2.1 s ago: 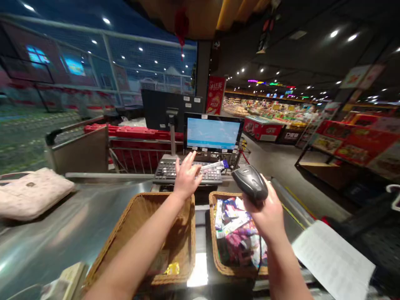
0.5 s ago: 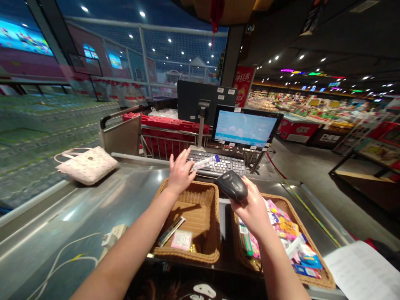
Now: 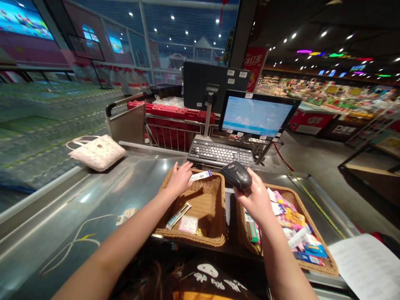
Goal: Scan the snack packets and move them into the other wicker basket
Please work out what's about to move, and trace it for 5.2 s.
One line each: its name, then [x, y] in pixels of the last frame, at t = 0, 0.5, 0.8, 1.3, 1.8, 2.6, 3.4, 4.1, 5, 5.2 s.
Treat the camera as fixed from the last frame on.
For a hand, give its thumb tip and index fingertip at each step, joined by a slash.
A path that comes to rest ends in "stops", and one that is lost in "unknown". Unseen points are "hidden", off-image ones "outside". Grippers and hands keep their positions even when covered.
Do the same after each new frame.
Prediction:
black handheld barcode scanner: [237, 176] [236, 176] [232, 178] [247, 179] [297, 186] [306, 186] [316, 189] [279, 181] [263, 180] [259, 179]
white and blue snack stick: [199, 176] [185, 197] [181, 210] [194, 208] [217, 204] stops
white and blue snack stick: hidden hidden hidden hidden [270, 209] [275, 208] [277, 166] [257, 153] [241, 150] [234, 152]
left hand: [190, 180]/[192, 179] [182, 198]/[185, 195] [182, 204]/[182, 202] [212, 197]/[211, 190] [262, 217]/[261, 211] [268, 221]/[264, 218] [261, 174]/[260, 171] [240, 158]/[241, 153] [226, 157]/[229, 153] [221, 158]/[222, 155]
right hand: [238, 189]/[237, 175] [237, 189]/[236, 176] [235, 191]/[232, 179] [249, 194]/[247, 179] [294, 199]/[298, 184] [303, 199]/[306, 186] [310, 201]/[319, 185] [281, 196]/[280, 179] [266, 194]/[263, 178] [262, 193]/[259, 178]

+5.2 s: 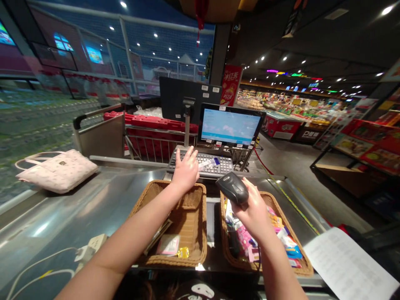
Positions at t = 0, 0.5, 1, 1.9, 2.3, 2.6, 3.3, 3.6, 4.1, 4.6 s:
black handheld barcode scanner: [233, 188] [224, 187] [214, 188] [241, 190] [277, 195] [290, 200] [285, 194] [276, 190] [256, 185] [244, 187]
white and blue snack stick: [207, 163] [192, 175] [184, 215] [182, 223] [181, 228] stops
thin pink snack stick: hidden hidden hidden hidden hidden [273, 213] [260, 199] [249, 187] [239, 169] [229, 161]
left hand: [198, 170]/[199, 167] [184, 182]/[186, 179] [177, 223]/[179, 218] [199, 224]/[195, 219] [253, 228]/[256, 219] [258, 227]/[256, 230] [245, 201]/[242, 200] [234, 188]/[232, 187] [218, 171]/[218, 171] [211, 164]/[211, 163]
right hand: [236, 203]/[233, 187] [226, 200]/[223, 186] [217, 201]/[215, 190] [242, 205]/[242, 189] [275, 210]/[279, 192] [287, 214]/[290, 197] [283, 207]/[286, 191] [274, 203]/[276, 186] [257, 199]/[257, 183] [246, 201]/[243, 185]

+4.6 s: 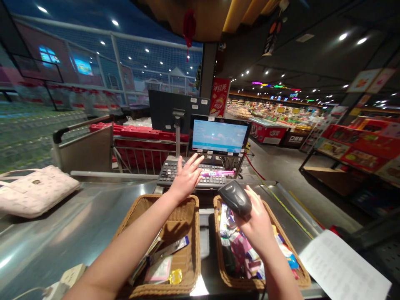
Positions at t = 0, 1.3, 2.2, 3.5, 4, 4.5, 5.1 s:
black handheld barcode scanner: [236, 197] [215, 202] [201, 205] [268, 205] [276, 203] [269, 201] [249, 194]
thin pink snack stick: [218, 173] [182, 190] [170, 230] stops
white and blue snack stick: hidden hidden hidden hidden [254, 207] [249, 201] [221, 182]
left hand: [202, 175]/[202, 175] [169, 193]/[168, 194] [161, 227]/[164, 230] [246, 222]/[246, 216] [247, 223]/[244, 217] [230, 202]/[230, 200] [208, 179]/[208, 177]
right hand: [238, 213]/[234, 196] [219, 217]/[215, 203] [203, 220]/[201, 207] [269, 221]/[270, 203] [276, 218]/[278, 201] [268, 216]/[270, 199] [248, 209]/[249, 192]

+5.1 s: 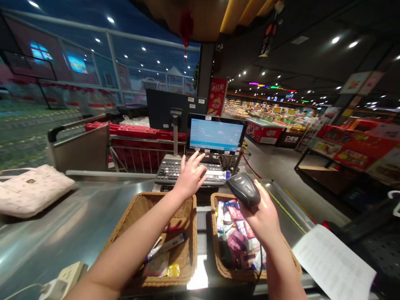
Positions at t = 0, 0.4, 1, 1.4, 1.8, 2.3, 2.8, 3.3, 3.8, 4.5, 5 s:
black handheld barcode scanner: [244, 189] [228, 190] [218, 193] [207, 198] [201, 202] [198, 202] [195, 204] [207, 202] [255, 199] [271, 200] [265, 199]
white and blue snack stick: [216, 175] [206, 170] [194, 170] [185, 177] [172, 193] [168, 216] [165, 222] stops
pink rectangular snack packet: hidden hidden hidden hidden hidden hidden hidden hidden [231, 209] [241, 214] [231, 211]
left hand: [205, 176]/[205, 173] [196, 172]/[195, 170] [185, 173]/[184, 171] [174, 182]/[175, 179] [162, 197]/[164, 194] [159, 218]/[162, 215] [160, 222]/[165, 217] [176, 220]/[176, 215] [227, 220]/[222, 202] [241, 223]/[234, 209] [228, 222]/[223, 206]
right hand: [242, 203]/[244, 187] [229, 203]/[229, 187] [221, 208]/[217, 192] [210, 212]/[207, 198] [203, 216]/[200, 202] [199, 217]/[198, 202] [197, 218]/[195, 205] [210, 216]/[207, 201] [253, 213]/[255, 199] [270, 214]/[271, 200] [264, 213]/[265, 199]

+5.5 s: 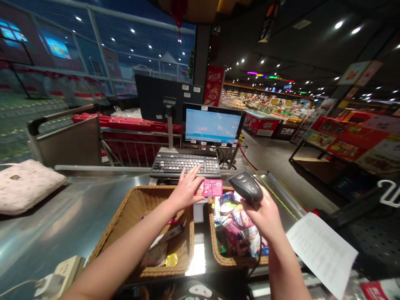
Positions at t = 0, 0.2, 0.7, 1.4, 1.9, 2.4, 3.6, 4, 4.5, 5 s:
black handheld barcode scanner: [246, 187] [241, 185] [220, 186] [210, 190] [203, 191] [194, 195] [198, 197] [224, 197] [282, 199] [296, 200]
pink rectangular snack packet: [211, 187] [205, 183] [189, 171] [177, 175] [165, 186] [160, 203] [156, 215] stops
left hand: [204, 198]/[204, 181] [195, 192]/[197, 175] [178, 180]/[178, 164] [167, 185]/[167, 169] [155, 197]/[154, 181] [151, 213]/[151, 198] [152, 222]/[154, 211] [188, 209]/[188, 200] [248, 222]/[248, 203] [255, 223]/[254, 204]
right hand: [245, 199]/[247, 185] [238, 197]/[241, 183] [221, 200]/[220, 185] [212, 204]/[210, 189] [204, 206]/[203, 191] [195, 209]/[194, 195] [199, 211]/[198, 195] [224, 210]/[223, 194] [276, 211]/[278, 200] [290, 210]/[293, 200]

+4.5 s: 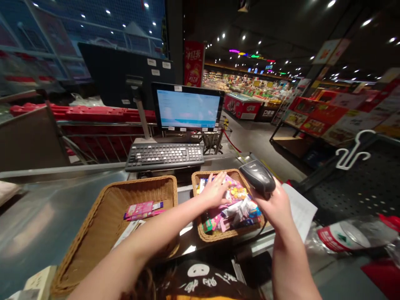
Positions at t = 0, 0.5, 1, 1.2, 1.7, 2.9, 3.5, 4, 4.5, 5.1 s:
black handheld barcode scanner: [258, 177] [270, 176] [264, 175] [260, 174] [241, 171] [208, 175] [198, 179] [180, 188] [175, 192] [204, 190]
orange-yellow snack pouch: [238, 193] [238, 193] [234, 191] [226, 182] [204, 162] [177, 150] [165, 154] [146, 180] [146, 215] hidden
left hand: [230, 202]/[230, 184] [237, 201]/[236, 185] [230, 199]/[229, 187] [220, 188]/[220, 179] [196, 171]/[197, 158] [167, 159]/[169, 145] [156, 164]/[157, 150] [138, 190]/[139, 176] [138, 225]/[140, 212] [174, 208]/[175, 197]
right hand: [252, 189]/[254, 178] [264, 186]/[267, 176] [260, 186]/[260, 177] [256, 185]/[256, 177] [238, 183]/[240, 171] [209, 188]/[208, 171] [199, 194]/[198, 177] [182, 201]/[180, 183] [177, 206]/[174, 191] [204, 204]/[203, 188]

